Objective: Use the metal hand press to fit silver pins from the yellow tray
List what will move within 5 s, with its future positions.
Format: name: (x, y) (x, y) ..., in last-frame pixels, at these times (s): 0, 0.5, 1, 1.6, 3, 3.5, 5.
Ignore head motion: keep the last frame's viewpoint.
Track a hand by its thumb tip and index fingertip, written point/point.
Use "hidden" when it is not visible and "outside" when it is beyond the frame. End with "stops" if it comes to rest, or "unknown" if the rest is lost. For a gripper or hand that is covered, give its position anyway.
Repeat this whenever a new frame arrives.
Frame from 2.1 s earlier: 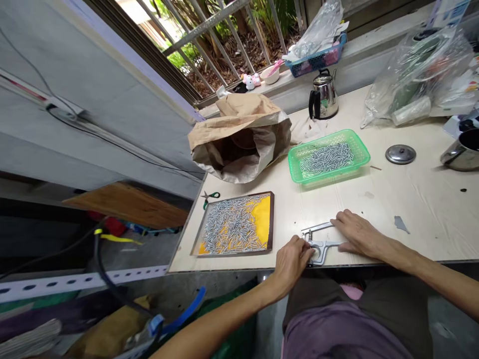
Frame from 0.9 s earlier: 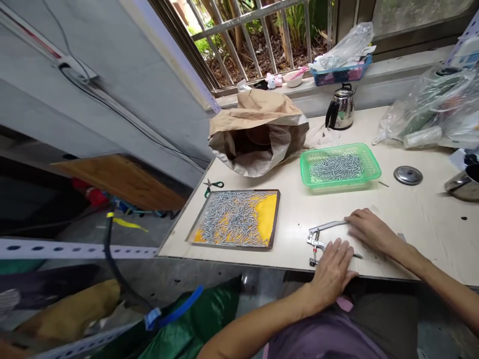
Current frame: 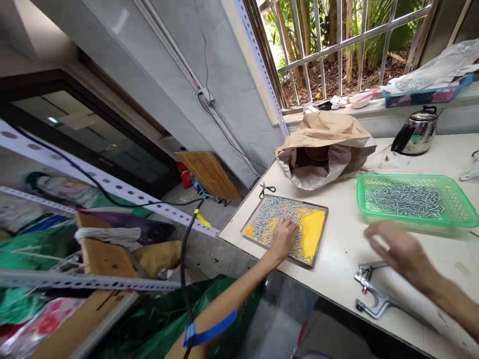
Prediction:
metal hand press: (379, 292) (379, 292) (379, 292) (371, 282) (412, 303) (413, 307) (399, 297)
silver pin: hidden hidden (306, 226) (331, 259) (361, 304) (361, 304) hidden
left hand: (298, 227)/(298, 230) (303, 226)/(303, 229) (306, 224)/(305, 225) (333, 260)/(330, 261) (370, 306)/(357, 307) (372, 303)/(357, 310) (434, 350)/(432, 320)
right hand: (371, 237)/(364, 238) (395, 254)/(389, 251) (304, 225)/(304, 231) (367, 268)/(362, 270) (405, 315)/(392, 261) (410, 315)/(404, 283) (418, 262)/(417, 270)

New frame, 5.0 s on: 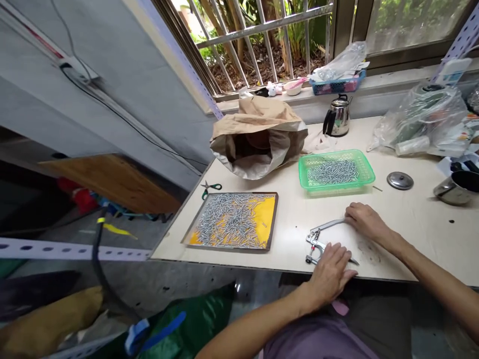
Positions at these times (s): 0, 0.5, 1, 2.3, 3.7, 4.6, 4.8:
silver pin: hidden hidden hidden (309, 251) (311, 263) (310, 263) hidden
left hand: (355, 272)/(354, 253) (341, 249)/(346, 239) unknown
right hand: (344, 216)/(344, 222) (295, 249)/(288, 239) (298, 204)/(291, 203) (338, 249)/(336, 253) (337, 259)/(333, 245) (339, 258)/(339, 237) (338, 259)/(339, 240)

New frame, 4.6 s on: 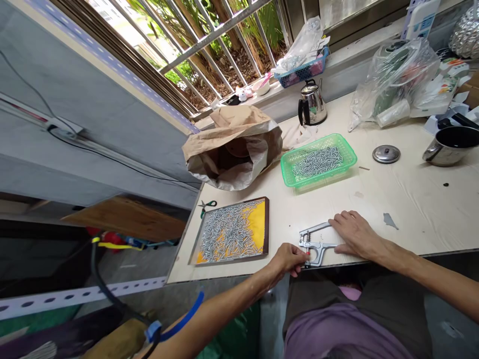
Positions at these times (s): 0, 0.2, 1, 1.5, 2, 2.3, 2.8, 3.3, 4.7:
metal hand press: (319, 243) (322, 242) (335, 233) (316, 239) (315, 239) (314, 237) (316, 239) (314, 237) (318, 243)
silver pin: hidden hidden hidden hidden hidden hidden hidden (302, 244) (308, 258)
left hand: (311, 256)/(303, 263) (316, 250)/(315, 241) (336, 239)/(335, 226) (355, 267)/(349, 245) (360, 269)/(350, 251) (274, 219)/(280, 219) (247, 210)/(251, 214) (301, 241)/(302, 245) (309, 254)/(305, 262)
right hand: (337, 247)/(332, 227) (336, 248)/(333, 230) (345, 240)/(339, 224) (325, 220)/(325, 222) (288, 235)/(287, 242) (288, 168)/(286, 162) (335, 250)/(325, 243) (336, 240)/(331, 245) (337, 247)/(332, 227)

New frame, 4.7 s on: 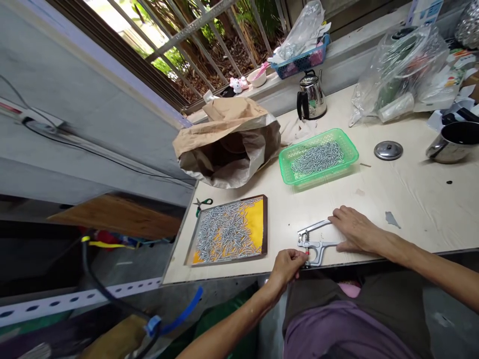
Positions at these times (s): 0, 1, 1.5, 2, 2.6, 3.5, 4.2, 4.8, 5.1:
metal hand press: (318, 242) (326, 228) (318, 237) (318, 238) (319, 236) (320, 238) (320, 242) (319, 240) (329, 237)
left hand: (309, 254)/(305, 261) (336, 238)/(338, 226) (352, 261)/(354, 245) (349, 257)/(350, 242) (248, 207)/(252, 210) (307, 246)/(305, 252) (314, 257)/(302, 262) (317, 248)/(313, 239) (333, 248)/(333, 223)
right hand: (338, 246)/(333, 226) (344, 236)/(336, 218) (313, 232)/(311, 240) (274, 231)/(270, 238) (338, 235)/(328, 235) (335, 242)/(330, 242) (336, 250)/(325, 219) (334, 244)/(330, 228) (343, 247)/(333, 224)

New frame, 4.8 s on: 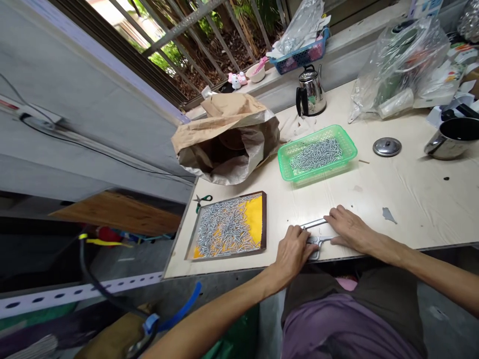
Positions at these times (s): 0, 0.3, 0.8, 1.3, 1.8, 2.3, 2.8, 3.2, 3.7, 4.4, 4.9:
metal hand press: (317, 235) (327, 232) (322, 220) (312, 232) (316, 233) (313, 225) (324, 225) (343, 226) (309, 235) stops
silver pin: hidden hidden hidden hidden hidden hidden hidden hidden hidden (273, 223) (302, 246)
left hand: (315, 243)/(311, 235) (331, 243)/(331, 219) (331, 232)/(332, 219) (346, 256)/(346, 245) (293, 263)/(298, 258) (309, 245)/(311, 247) (310, 233)/(312, 234) (301, 204)/(304, 205) (235, 202)/(239, 206) (268, 221)/(270, 224) (306, 241)/(302, 246)
right hand: (332, 239)/(328, 224) (340, 242)/(331, 220) (336, 229)/(330, 212) (305, 233)/(307, 236) (310, 235)/(316, 239) (313, 223)/(313, 225) (337, 227)/(336, 221) (354, 226)/(357, 231) (327, 233)/(322, 238) (322, 221)/(326, 230) (340, 237)/(330, 239)

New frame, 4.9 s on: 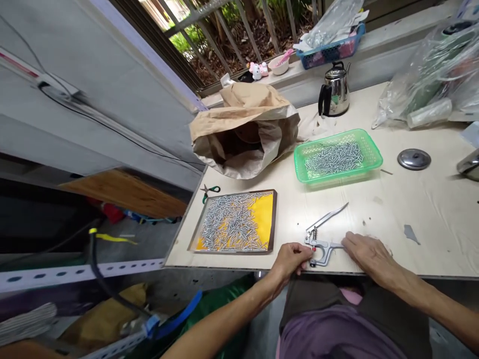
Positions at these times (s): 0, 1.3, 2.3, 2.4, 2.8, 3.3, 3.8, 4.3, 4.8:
metal hand press: (325, 241) (325, 245) (339, 241) (339, 241) (326, 247) (324, 247) (311, 250) (318, 246) (323, 243)
left hand: (318, 249)/(312, 254) (322, 256)/(314, 263) (347, 243)/(340, 244) (348, 244)/(342, 241) (360, 273)/(360, 253) (336, 276)/(341, 267) (252, 217)/(252, 223) (256, 217)/(259, 221) (314, 250)/(309, 256)
right hand: (355, 250)/(343, 250) (345, 252)/(331, 218) (357, 238)/(354, 247) (356, 238)/(355, 246) (351, 229)/(349, 221) (308, 249)/(313, 255) (321, 180)/(313, 172) (335, 250)/(335, 257) (347, 245)/(337, 251)

